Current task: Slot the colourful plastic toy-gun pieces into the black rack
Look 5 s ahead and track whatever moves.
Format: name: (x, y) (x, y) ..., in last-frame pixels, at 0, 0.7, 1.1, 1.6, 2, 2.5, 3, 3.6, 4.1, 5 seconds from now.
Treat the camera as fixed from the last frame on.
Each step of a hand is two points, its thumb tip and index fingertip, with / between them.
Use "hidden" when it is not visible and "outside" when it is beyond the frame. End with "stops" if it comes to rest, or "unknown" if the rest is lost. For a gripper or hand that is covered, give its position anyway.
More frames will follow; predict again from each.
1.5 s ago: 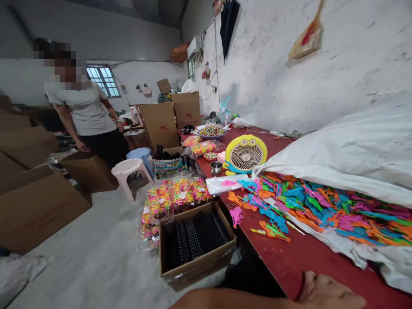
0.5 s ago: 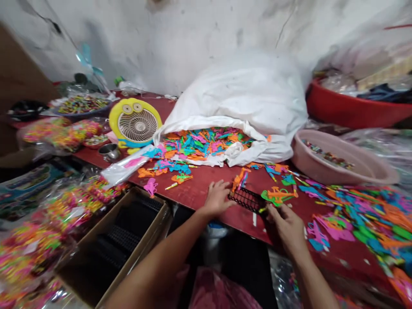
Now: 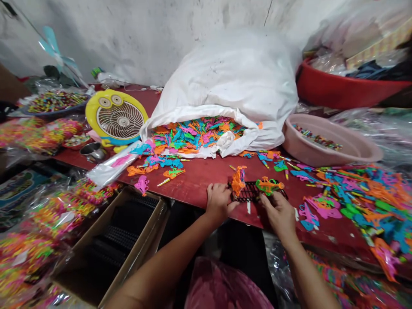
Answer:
black plastic grid rack: (257, 192) (262, 192) (262, 192) (264, 192) (265, 191) (265, 190) (265, 191) (266, 191) stops
green and orange toy-gun piece: (269, 185) (258, 193) (256, 199) (252, 198) (247, 195) (254, 196) (260, 200) (258, 195) (252, 193) (248, 191)
left hand: (239, 203)/(234, 191) (243, 206)/(232, 182) (242, 207)/(232, 182) (242, 206)/(233, 182) (243, 204)/(236, 185) (243, 206)/(234, 182) (241, 206)/(233, 182) (241, 206)/(233, 182) (241, 206)/(234, 182) (250, 202)/(241, 171)
right hand: (261, 195)/(265, 203) (249, 200)/(248, 205) (249, 205)/(248, 200) (247, 203)/(244, 197) (247, 200)/(244, 197) (248, 200)/(246, 204) (251, 203)/(250, 213) (250, 199)/(249, 209) (248, 200)/(248, 207) (245, 197)/(243, 203)

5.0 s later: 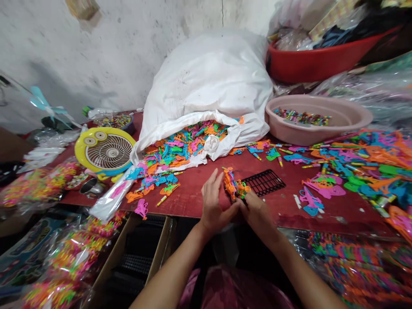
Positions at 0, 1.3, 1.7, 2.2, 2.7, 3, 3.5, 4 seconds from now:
black plastic grid rack: (257, 185) (248, 196) (248, 196) (247, 196) (246, 198) (243, 198) (242, 195) (231, 199)
green and orange toy-gun piece: (241, 190) (223, 185) (219, 186) (219, 186) (213, 186) (214, 184) stops
left hand: (241, 202)/(225, 174) (222, 189)/(220, 174) (226, 187)/(211, 176) (224, 188)/(218, 184) (217, 195)/(211, 187) (218, 196)/(214, 188) (217, 193)/(215, 189) (219, 189)/(207, 180)
right hand: (238, 197)/(239, 203) (230, 201)/(230, 203) (232, 199)/(231, 203) (231, 201)/(228, 201) (218, 188)/(216, 183) (216, 185)/(214, 182) (216, 187)/(214, 183) (239, 191)/(234, 185)

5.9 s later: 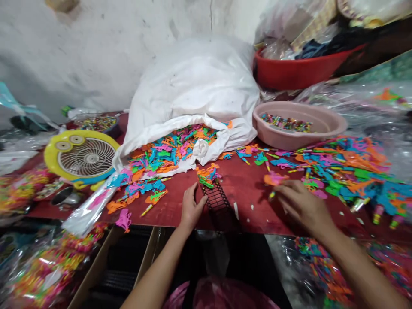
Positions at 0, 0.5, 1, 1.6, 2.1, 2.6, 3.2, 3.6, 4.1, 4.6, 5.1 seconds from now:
black plastic grid rack: (217, 200) (216, 197) (212, 200) (211, 200) (211, 201) (208, 205) (208, 206) (208, 205) (207, 206) stops
green and orange toy-gun piece: (206, 180) (209, 178) (214, 176) (211, 175) (213, 176) (212, 176) (213, 176) (213, 176) (213, 176) (212, 175) (210, 176)
pink and orange toy-gun piece: (276, 180) (239, 186) (258, 185) (238, 193) (246, 184) (231, 188) (223, 184) (229, 184) (224, 187) (226, 184) (222, 183)
left hand: (205, 195)/(197, 183) (208, 195)/(205, 181) (207, 193)/(205, 180) (203, 197)/(205, 188) (202, 197)/(205, 189) (203, 198)/(205, 188) (203, 198)/(204, 188) (203, 198)/(205, 188) (204, 198)/(205, 188) (203, 197)/(205, 188) (206, 194)/(205, 178)
right hand: (281, 196)/(275, 191) (247, 193)/(251, 194) (243, 192)/(249, 194) (232, 200)/(237, 204) (233, 194)/(238, 201) (222, 195)/(228, 201) (217, 194)/(223, 200) (220, 194)/(229, 204) (218, 194)/(228, 205) (221, 191)/(228, 200) (220, 192)/(226, 198)

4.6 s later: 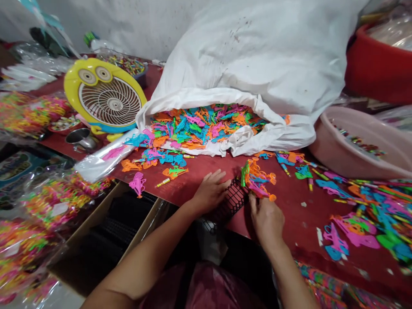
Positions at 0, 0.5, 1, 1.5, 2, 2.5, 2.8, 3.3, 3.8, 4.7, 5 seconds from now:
black plastic grid rack: (228, 202) (228, 205) (233, 205) (230, 208) (230, 200) (226, 196) (229, 198) (248, 207) (229, 192) (227, 184) (227, 183)
pink and orange toy-gun piece: (259, 189) (260, 189) (266, 185) (266, 188) (265, 183) (262, 183) (258, 181) (264, 181) (259, 179) stops
left hand: (228, 193)/(231, 183) (234, 192)/(238, 174) (242, 186)/(248, 170) (243, 190)/(247, 171) (248, 190)/(248, 180) (248, 186)/(246, 186) (259, 199)/(251, 187) (274, 201)/(265, 177) (261, 194)/(257, 179) (250, 188)/(243, 192) (250, 188)/(242, 192)
right hand: (252, 195)/(255, 207) (257, 198)/(259, 206) (259, 197)/(259, 200) (259, 197)/(258, 204) (260, 195)/(257, 199) (257, 193)/(257, 195) (256, 196)/(255, 196) (263, 194)/(259, 180) (256, 193)/(250, 190) (256, 195)/(251, 193) (256, 195)/(251, 194)

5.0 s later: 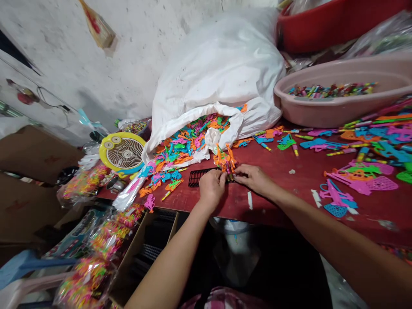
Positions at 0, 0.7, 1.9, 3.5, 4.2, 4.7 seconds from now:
black plastic grid rack: (207, 177) (219, 178) (230, 174) (226, 174) stops
blue and orange toy-gun piece: hidden hidden hidden (287, 157) (266, 177) (266, 177)
left hand: (225, 173)/(224, 180) (217, 192)/(211, 181) (257, 199)/(251, 180) (230, 205)/(230, 200) (211, 182)/(208, 170) (209, 181)/(207, 170)
right hand: (235, 178)/(233, 179) (242, 171)/(239, 168) outside (295, 159)/(303, 153) (217, 177)/(220, 173) (221, 180)/(225, 180)

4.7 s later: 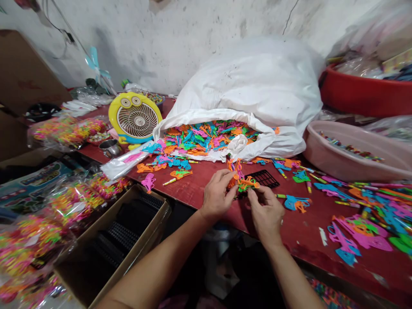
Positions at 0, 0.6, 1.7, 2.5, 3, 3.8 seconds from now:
black plastic grid rack: (254, 184) (259, 185) (258, 193) (247, 198) stops
left hand: (236, 186)/(239, 174) (235, 185)/(238, 172) (236, 185)/(230, 170) (229, 179)/(226, 177) (226, 175)/(224, 175) (227, 178)/(226, 178)
right hand: (250, 190)/(250, 190) (246, 188)/(246, 182) (247, 166)/(242, 155) (247, 166)/(242, 162) (248, 166)/(243, 162) (244, 165)/(240, 162)

